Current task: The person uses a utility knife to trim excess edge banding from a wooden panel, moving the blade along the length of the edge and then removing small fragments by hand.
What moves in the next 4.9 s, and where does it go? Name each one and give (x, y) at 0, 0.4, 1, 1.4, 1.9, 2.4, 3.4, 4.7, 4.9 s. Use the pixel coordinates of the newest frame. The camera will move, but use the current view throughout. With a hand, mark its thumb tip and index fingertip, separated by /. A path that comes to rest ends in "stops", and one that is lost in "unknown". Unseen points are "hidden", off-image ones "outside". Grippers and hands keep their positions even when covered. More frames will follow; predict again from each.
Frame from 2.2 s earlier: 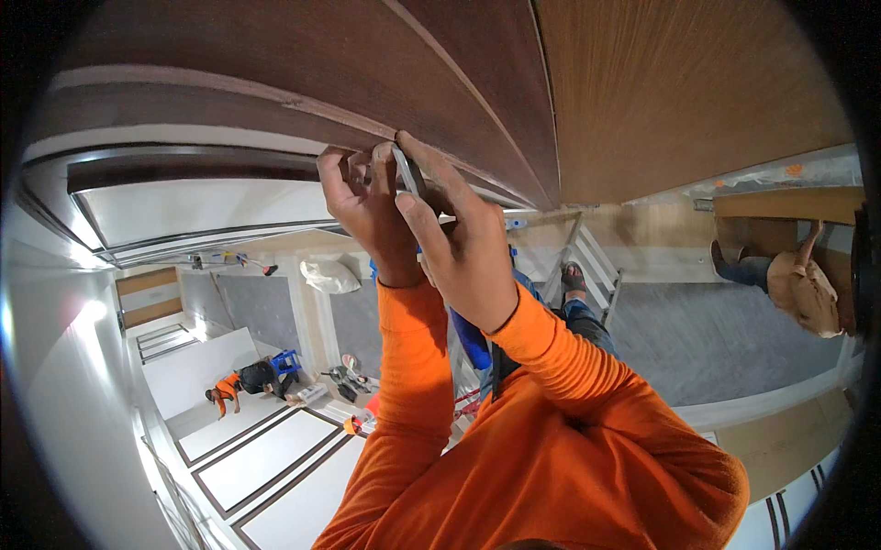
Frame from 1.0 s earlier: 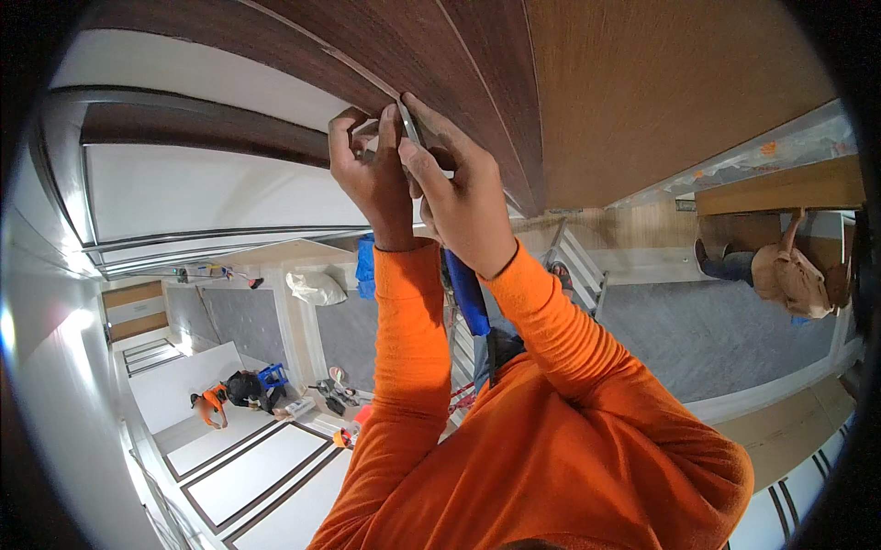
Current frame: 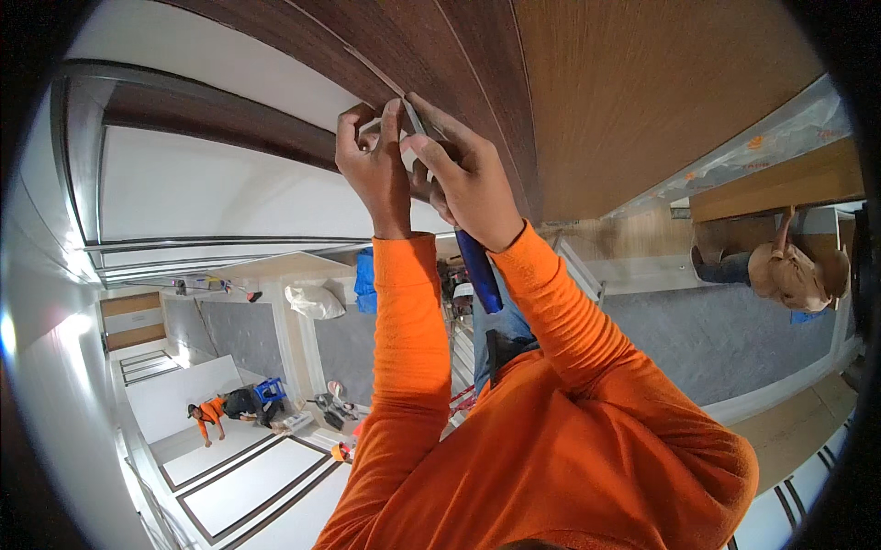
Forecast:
left hand: (387, 105)/(379, 113) (387, 103)/(378, 115) (389, 99)/(377, 109) (391, 103)/(384, 113) (386, 96)/(382, 108) (390, 101)/(386, 112) (385, 99)/(385, 113) (381, 92)/(384, 111) (380, 88)/(384, 110)
right hand: (415, 146)/(412, 107) (414, 149)/(411, 109) (411, 135)/(407, 100) (406, 141)/(408, 104) (410, 132)/(402, 100) (413, 139)/(411, 98) (409, 138)/(411, 97) (405, 135)/(401, 91) (402, 126)/(398, 91)

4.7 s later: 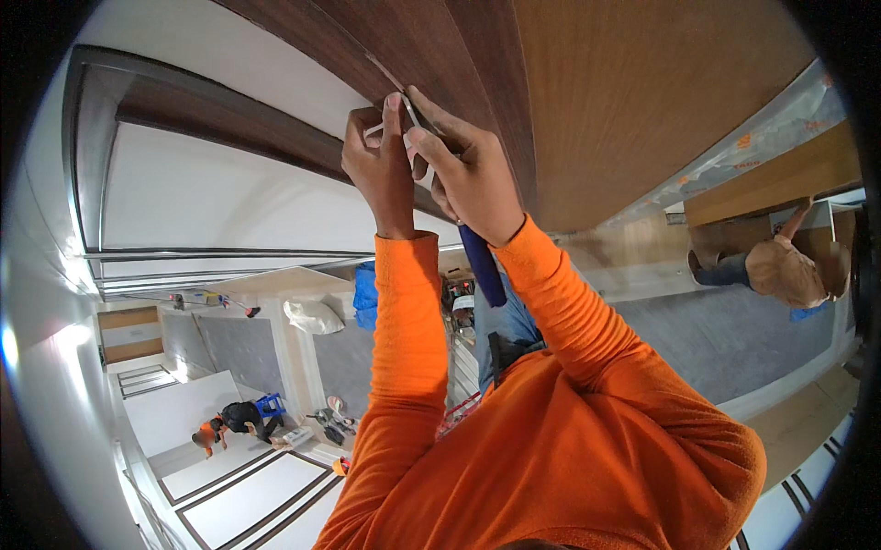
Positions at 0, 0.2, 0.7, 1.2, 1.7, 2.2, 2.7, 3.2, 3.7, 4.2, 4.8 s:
left hand: (392, 98)/(393, 118) (391, 94)/(393, 116) (385, 94)/(391, 121) (383, 89)/(390, 117) (384, 90)/(393, 118) (384, 87)/(391, 125) (384, 83)/(390, 113) (380, 78)/(384, 104) (384, 80)/(383, 105) (381, 76)/(386, 104) (372, 73)/(373, 94)
right hand: (416, 137)/(412, 97) (414, 129)/(408, 97) (412, 131)/(407, 96) (411, 128)/(406, 95) (410, 124)/(405, 92) (406, 120)/(402, 87) (411, 120)/(405, 86) (406, 114)/(401, 82) (401, 112)/(396, 78) (407, 115)/(401, 79) (400, 110)/(396, 73)

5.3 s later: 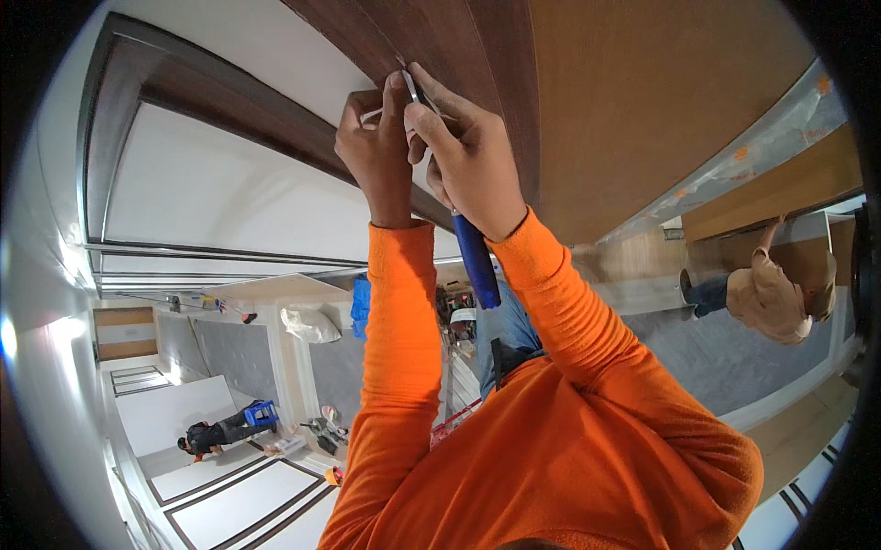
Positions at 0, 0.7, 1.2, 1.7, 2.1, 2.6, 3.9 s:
blue-handled trimming knife: (450, 191) (439, 190) (438, 190) (437, 189) (437, 179) (456, 183) (478, 185)
left hand: (394, 78)/(392, 102) (388, 70)/(388, 103) (387, 68)/(387, 99) (391, 69)/(390, 103) (387, 64)/(389, 96) (392, 66)/(391, 92) (346, 78)/(276, 61)
right hand: (415, 115)/(414, 79) (405, 108)/(403, 76) (404, 99)/(405, 63) (407, 103)/(409, 71) (405, 98)/(403, 68) (425, 105)/(416, 74) (466, 192)/(461, 154)

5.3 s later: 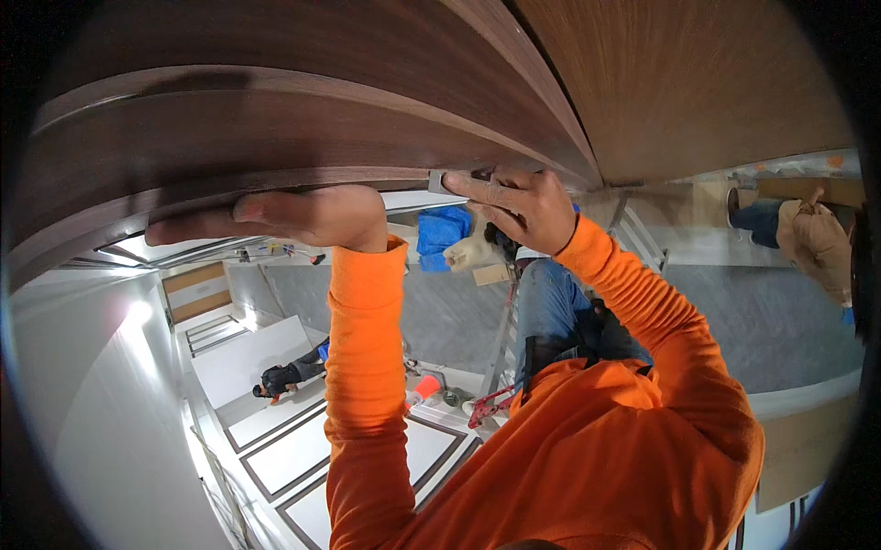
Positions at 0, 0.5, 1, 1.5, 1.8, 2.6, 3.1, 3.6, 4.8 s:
blue-handled trimming knife: (482, 192) (490, 200) (489, 200) (491, 201) (493, 208) (488, 224) (493, 221) (498, 243) (504, 244)
left hand: (260, 228)/(156, 230) (257, 222)/(148, 217) (264, 229)/(161, 225) (261, 237)/(157, 229) (289, 224)/(159, 221) (247, 207)/(159, 209) (251, 190)/(181, 190) (257, 190)/(181, 187) (268, 185)/(172, 186)
right hand: (477, 209)/(447, 180) (479, 199)/(470, 187) (470, 193)/(460, 178) (473, 191)/(471, 182) (464, 216)/(444, 186) (461, 225)/(443, 176) (459, 216)/(445, 165) (454, 220)/(448, 168) (462, 219)/(455, 164)

